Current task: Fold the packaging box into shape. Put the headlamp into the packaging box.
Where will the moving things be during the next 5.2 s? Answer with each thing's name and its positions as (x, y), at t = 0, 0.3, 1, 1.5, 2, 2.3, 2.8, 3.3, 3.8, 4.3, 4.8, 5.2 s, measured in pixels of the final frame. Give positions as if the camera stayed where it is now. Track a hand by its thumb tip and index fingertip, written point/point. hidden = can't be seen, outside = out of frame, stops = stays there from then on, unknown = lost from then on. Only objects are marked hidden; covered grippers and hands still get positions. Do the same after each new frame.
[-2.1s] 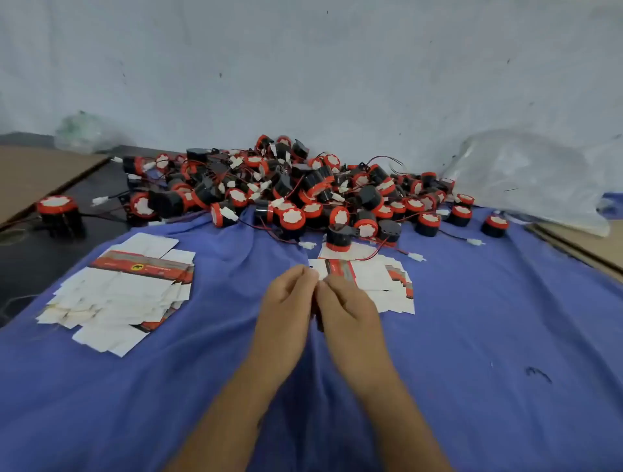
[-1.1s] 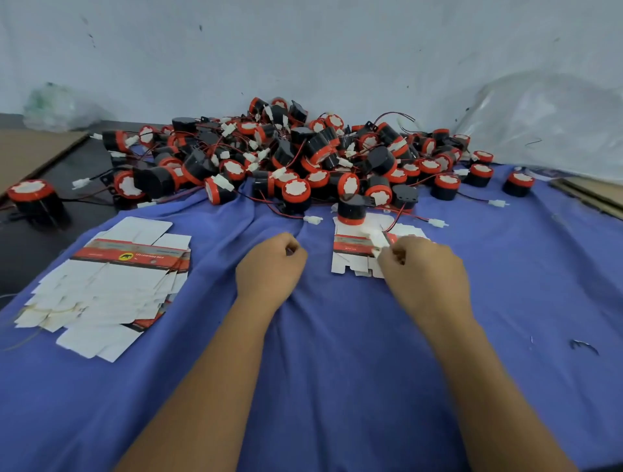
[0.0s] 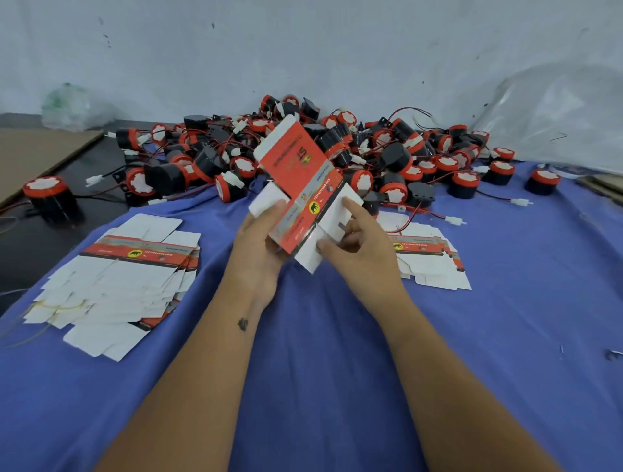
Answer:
red and white packaging box: (304, 195) (307, 206) (331, 218) (293, 231) (319, 218) (310, 216) (315, 230) (322, 229) (320, 232) (318, 241) (319, 232) (296, 203)
left hand: (288, 203)/(294, 193) (315, 231)/(310, 209) (348, 260)/(317, 186) (260, 188)/(254, 169) (289, 193)/(308, 205) (289, 189)/(298, 207) (300, 218)/(303, 198) (301, 210)/(313, 183) (293, 212)/(295, 182) (307, 229)/(311, 206) (292, 205)/(292, 181) (305, 214)/(282, 209)
right hand: (322, 240)/(341, 197) (325, 241)/(330, 221) (335, 231)/(357, 191) (335, 255)/(318, 211) (337, 223)/(349, 181) (317, 220)/(333, 179) (319, 220)/(323, 197) (325, 226)/(329, 205) (333, 221)/(334, 184) (321, 233)/(321, 215) (324, 219)/(326, 208) (349, 220)/(350, 195)

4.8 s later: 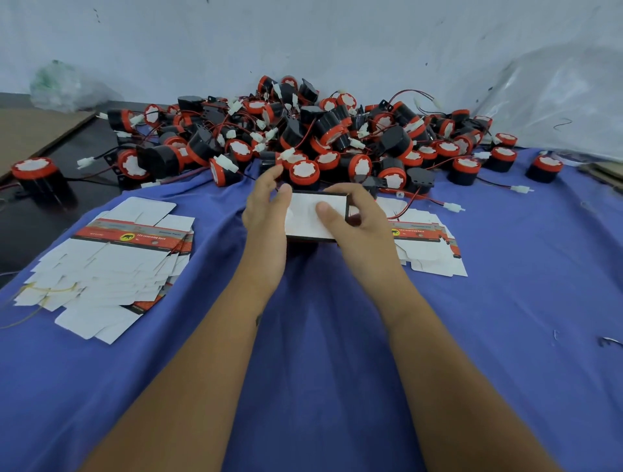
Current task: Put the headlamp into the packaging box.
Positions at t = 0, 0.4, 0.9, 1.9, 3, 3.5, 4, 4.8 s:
red and white packaging box: (314, 216) (292, 186) (275, 181) (282, 188) (312, 209) (305, 214) (313, 222) (317, 225)
red and black headlamp: (369, 185) (369, 185) (355, 195) (349, 208) (327, 196) (298, 212) (300, 217) (306, 220)
left hand: (287, 187)/(287, 163) (301, 198)/(278, 193) (297, 193)/(268, 186) (302, 209)/(265, 191) (318, 242)/(302, 204) (296, 210)/(293, 190) (304, 214)/(300, 190) (315, 212)/(323, 194)
right hand: (320, 203)/(322, 191) (346, 203)/(347, 178) (358, 186)/(365, 166) (336, 212)/(340, 198) (324, 219)/(333, 176) (299, 223)/(300, 209) (352, 188)/(361, 156) (324, 192)/(319, 192)

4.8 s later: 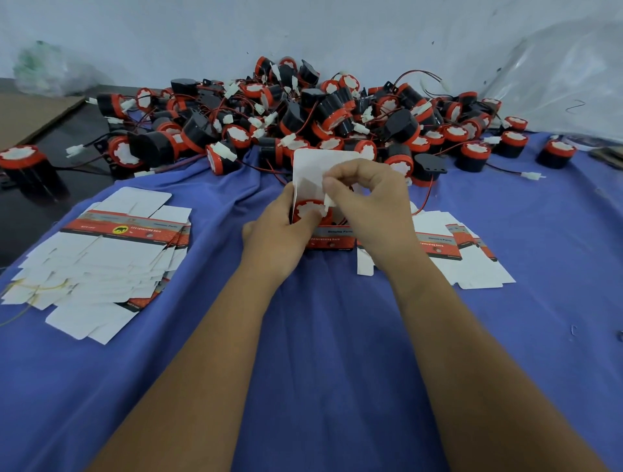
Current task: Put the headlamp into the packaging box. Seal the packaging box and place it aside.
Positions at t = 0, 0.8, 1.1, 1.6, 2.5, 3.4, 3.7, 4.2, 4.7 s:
red and white packaging box: (321, 216) (314, 210) (314, 213) (313, 214) (312, 222) (315, 220) (318, 217) (316, 211) (316, 204)
red and black headlamp: (311, 211) (298, 205) (298, 205) (300, 208) hidden hidden hidden hidden hidden
left hand: (318, 202)/(327, 183) (314, 190)/(299, 181) (312, 189)/(295, 182) (326, 195)/(294, 181) (291, 192)/(299, 186) (300, 209)/(308, 193) (309, 224)/(317, 198) (305, 217)/(324, 203) (300, 228)/(330, 197)
right hand: (328, 181)/(323, 180) (328, 207)/(318, 202) (334, 201)/(317, 204) (341, 192)/(332, 174) (335, 202)/(323, 200) (329, 207)/(330, 198) (333, 216)/(333, 203) (325, 224)/(333, 222) (329, 223)/(330, 207)

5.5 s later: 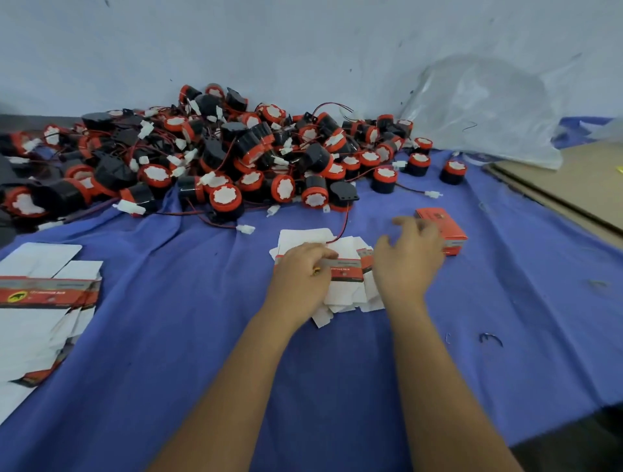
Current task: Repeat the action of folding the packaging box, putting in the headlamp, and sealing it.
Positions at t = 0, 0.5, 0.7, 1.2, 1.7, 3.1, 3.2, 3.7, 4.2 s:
red and white packaging box: (329, 270) (250, 254) (245, 260) (253, 256) (246, 237) (245, 245) (239, 243) (247, 238) (232, 232)
small stack of flat boxes: (336, 277) (255, 273) (243, 273) (245, 288) stops
left hand: (320, 264)/(339, 252) (239, 252)/(257, 239) (214, 250)/(230, 231) (250, 283)/(247, 225) (250, 259)/(228, 201) (235, 247)/(232, 205) (212, 233)/(225, 204) (226, 249)/(231, 209) (211, 217)/(212, 200)
right hand: (390, 238)/(398, 221) (254, 256)/(253, 240) (250, 283)/(258, 240) (276, 249)/(284, 246) (261, 248)/(265, 214) (247, 257)/(243, 216) (236, 263)/(250, 206) (249, 236)/(269, 196) (247, 221)/(249, 194)

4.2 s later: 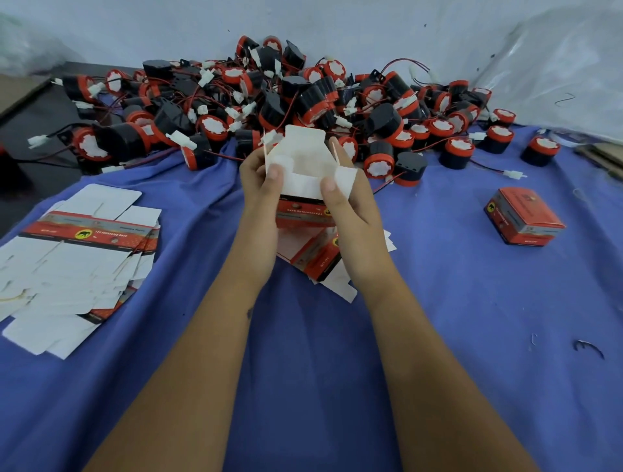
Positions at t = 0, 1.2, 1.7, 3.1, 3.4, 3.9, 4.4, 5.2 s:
red and white packaging box: (306, 185) (308, 197) (312, 209) (215, 159) (198, 159) (199, 154) (305, 186) (310, 200)
red and black headlamp: (281, 156) (281, 156) (281, 156) (281, 156) (281, 156) (293, 171) (363, 177) (298, 202)
left hand: (281, 168)/(280, 151) (287, 191)/(291, 163) (286, 190)/(297, 177) (252, 174)/(205, 174) (234, 169)/(193, 173) (234, 163)/(205, 169) (325, 219)/(288, 186) (307, 236)/(296, 186)
right hand: (323, 175)/(324, 146) (319, 192)/(314, 169) (327, 188)/(316, 179) (319, 188)/(323, 158) (293, 177)/(279, 123) (285, 174)/(301, 159) (363, 170)/(379, 158) (329, 190)/(340, 181)

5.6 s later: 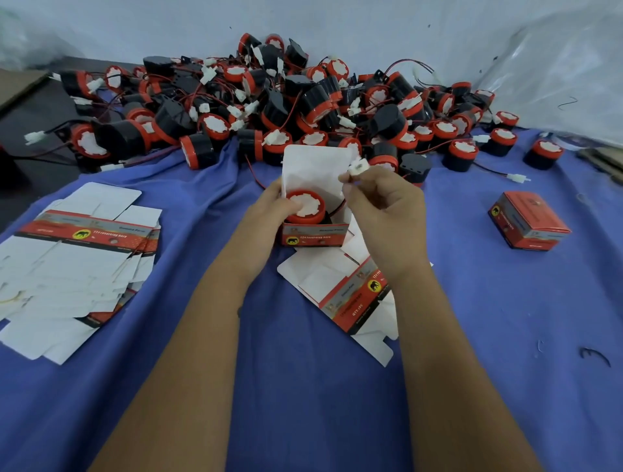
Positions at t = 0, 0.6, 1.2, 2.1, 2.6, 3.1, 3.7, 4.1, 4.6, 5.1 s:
left hand: (305, 206)/(308, 182) (308, 205)/(307, 178) (316, 209)/(313, 176) (306, 205)/(299, 172) (283, 186)/(302, 179) (273, 204)/(294, 193) (310, 222)/(307, 185) (293, 204)/(290, 180) (297, 219)/(296, 188) (304, 221)/(316, 190)
right hand: (349, 184)/(341, 176) (328, 190)/(321, 175) (324, 187)/(322, 168) (325, 201)/(338, 173) (323, 196)/(339, 172) (352, 205)/(330, 199) (323, 220)/(322, 192) (325, 204)/(324, 188) (338, 207)/(332, 194) (338, 213)/(332, 190)

